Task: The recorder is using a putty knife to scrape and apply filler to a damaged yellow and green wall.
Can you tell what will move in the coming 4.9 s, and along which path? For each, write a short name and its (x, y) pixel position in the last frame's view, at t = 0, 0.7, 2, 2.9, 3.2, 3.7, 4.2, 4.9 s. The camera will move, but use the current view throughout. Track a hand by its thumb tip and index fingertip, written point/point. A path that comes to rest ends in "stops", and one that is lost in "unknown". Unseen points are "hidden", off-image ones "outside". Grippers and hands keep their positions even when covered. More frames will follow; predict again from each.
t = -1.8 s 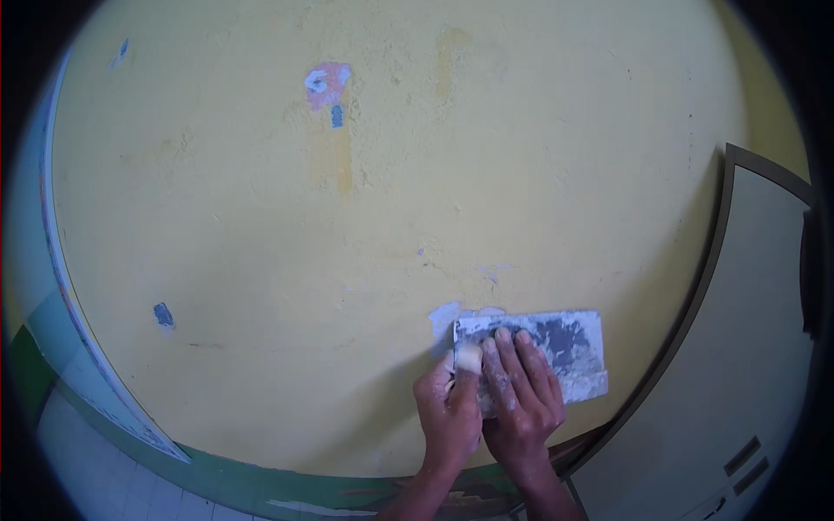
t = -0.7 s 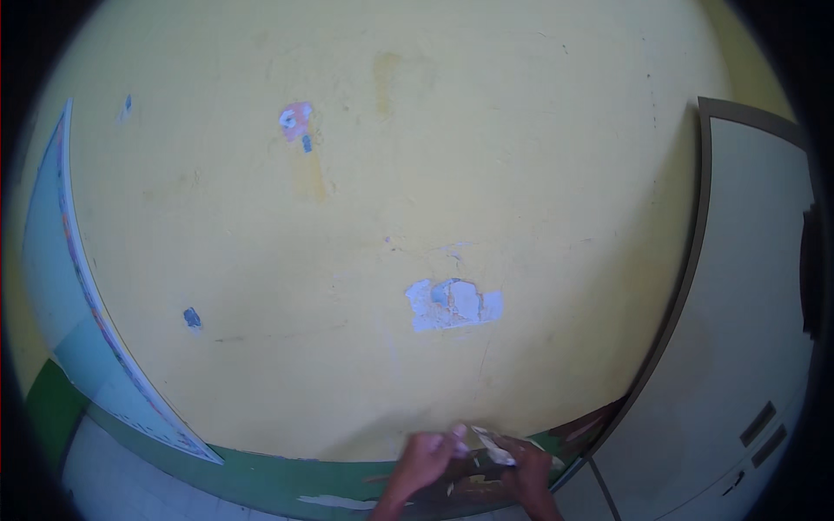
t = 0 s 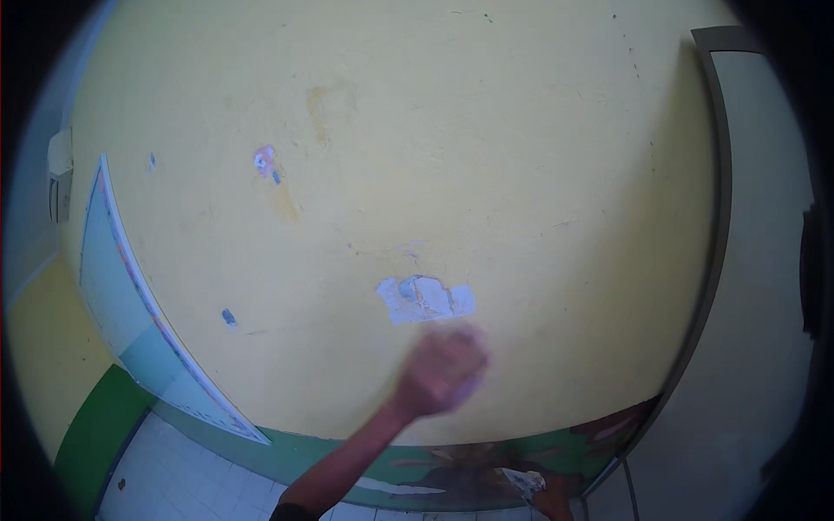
rectangular plaster-stained metal scraper: (525, 483) (524, 488) (476, 312) (431, 299) (418, 297) (387, 262) (401, 307) (444, 327)
left hand: (470, 380)/(476, 353) (459, 312)/(444, 263) (414, 335)/(443, 316) (391, 299)/(423, 304) (377, 294)/(411, 305) (350, 284)/(381, 292) (357, 302)/(387, 311) (396, 319)/(423, 329)
right hand: (522, 486)/(521, 473) (524, 493)/(523, 477) (441, 328)/(426, 295) (411, 306)/(406, 282) (403, 298)/(395, 276) (366, 286)/(360, 266) (377, 311)/(369, 290) (411, 330)/(408, 307)

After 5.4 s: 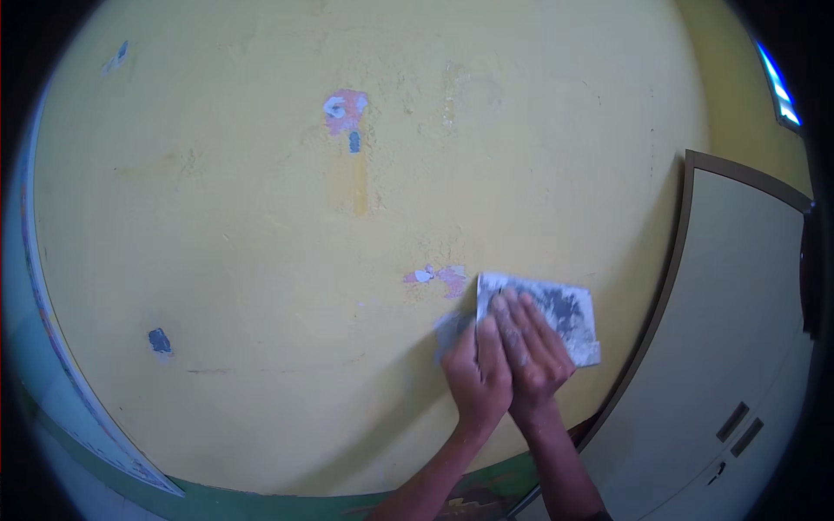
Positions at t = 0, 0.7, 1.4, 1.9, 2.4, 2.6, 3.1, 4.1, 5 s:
rectangular plaster-stained metal scraper: (537, 320) (542, 307) (536, 318) (530, 322) (526, 327) (521, 274) (516, 329) (536, 301) (533, 331)
left hand: (487, 321)/(495, 332) (493, 317)/(506, 332) (485, 322)/(502, 334) (483, 333)/(497, 344) (468, 327)/(480, 338) (458, 294)/(474, 314) (456, 328)/(469, 339) (477, 306)/(486, 319) (479, 327)/(483, 335)
right hand: (500, 325)/(498, 302) (510, 323)/(507, 300) (502, 329)/(499, 301) (498, 337)/(493, 313) (488, 335)/(484, 307) (477, 297)/(476, 267) (474, 341)/(473, 311) (494, 321)/(494, 288) (495, 337)/(495, 309)

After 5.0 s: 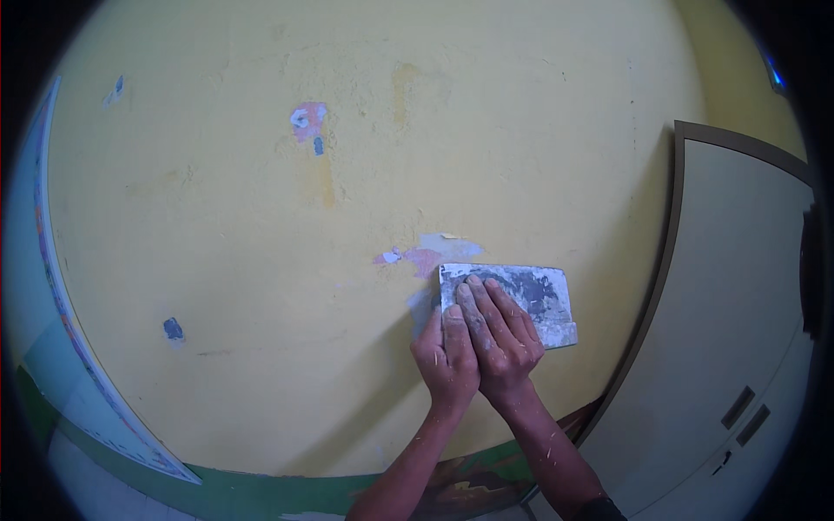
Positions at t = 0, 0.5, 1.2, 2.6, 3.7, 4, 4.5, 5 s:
rectangular plaster-stained metal scraper: (507, 307) (511, 256) (529, 463) (519, 484) (486, 450) (483, 449) (475, 450) (460, 454)
left hand: (452, 303)/(461, 312) (459, 249)/(468, 266) (406, 257)/(358, 204) (407, 508)/(404, 513) (444, 477)/(434, 455) (435, 467)/(427, 446) (429, 471)/(422, 451) (423, 475)/(419, 460)
right hand: (468, 313)/(467, 286) (476, 266)/(474, 235) (533, 462)/(533, 441) (511, 479)/(506, 476) (534, 426)/(543, 402) (535, 420)/(546, 398) (539, 417)/(547, 400) (527, 416)/(536, 399)

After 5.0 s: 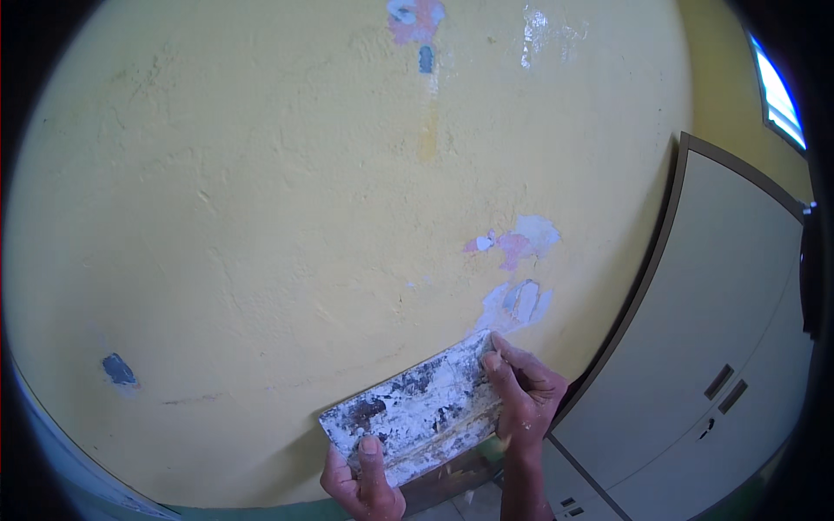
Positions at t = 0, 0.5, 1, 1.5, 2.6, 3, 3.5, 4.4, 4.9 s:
rectangular plaster-stained metal scraper: (413, 409) (399, 362) (441, 359) (447, 338) (449, 313) (439, 350) (445, 339) (440, 343) (434, 350)
left hand: (369, 440)/(363, 422) (344, 404)/(335, 374) (394, 375)/(391, 351) (401, 355)/(404, 330) (388, 346)/(391, 324) (388, 375)/(391, 354) (389, 366)/(391, 345) (387, 371)/(386, 340) (378, 374)/(379, 350)
right hand: (491, 353)/(499, 332) (493, 316)/(502, 292) (534, 297)/(533, 281) (539, 287)/(534, 272) (535, 270)/(530, 256) (527, 298)/(521, 282) (530, 289)/(524, 274) (527, 289)/(522, 272) (523, 290)/(518, 273)

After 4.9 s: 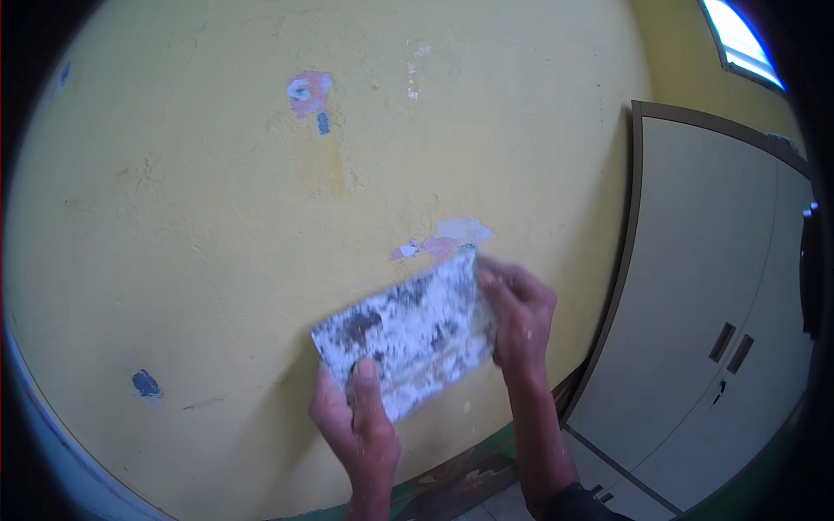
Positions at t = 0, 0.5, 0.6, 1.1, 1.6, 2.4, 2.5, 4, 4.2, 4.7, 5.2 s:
rectangular plaster-stained metal scraper: (407, 333) (403, 299) (409, 340) (408, 285) (414, 339) (403, 326) (404, 335) (403, 259) (452, 327) (503, 471) (495, 485)
left hand: (358, 355)/(359, 338) (353, 333)/(354, 313) (361, 354)/(359, 334) (360, 329)/(358, 307) (363, 358)/(353, 335) (357, 352)/(349, 334) (356, 353)/(348, 336) (361, 300)/(354, 283) (378, 356)/(379, 351) (476, 299)/(467, 251) (352, 295)/(297, 255)
right hand: (483, 275)/(480, 260) (481, 246)/(476, 233) (482, 271)/(478, 256) (486, 237)/(479, 226) (479, 270)/(473, 259) (474, 267)/(466, 256) (474, 268)/(466, 257) (479, 201)/(471, 190) (509, 276)/(504, 266) (493, 460)/(496, 455) (500, 481)/(493, 472)

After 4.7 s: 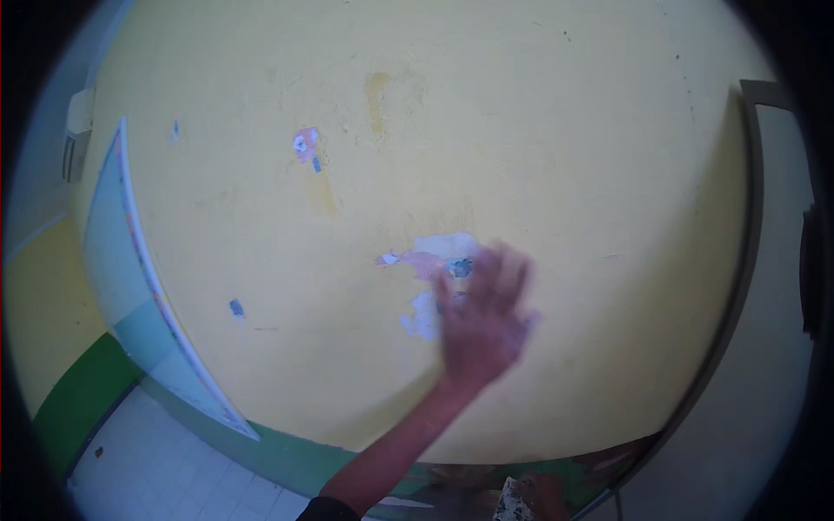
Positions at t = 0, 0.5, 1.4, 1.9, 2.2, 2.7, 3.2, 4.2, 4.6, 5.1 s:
rectangular plaster-stained metal scraper: (513, 503) (501, 511) outside outside outside outside outside (187, 515) (200, 508) (207, 499)
left hand: (527, 321)/(520, 267) (393, 284)/(341, 244) outside outside outside outside outside (181, 512)/(192, 512) (196, 504)/(206, 507) (205, 491)/(214, 497)
right hand: (512, 487)/(520, 484) (506, 510)/(509, 499) outside unknown

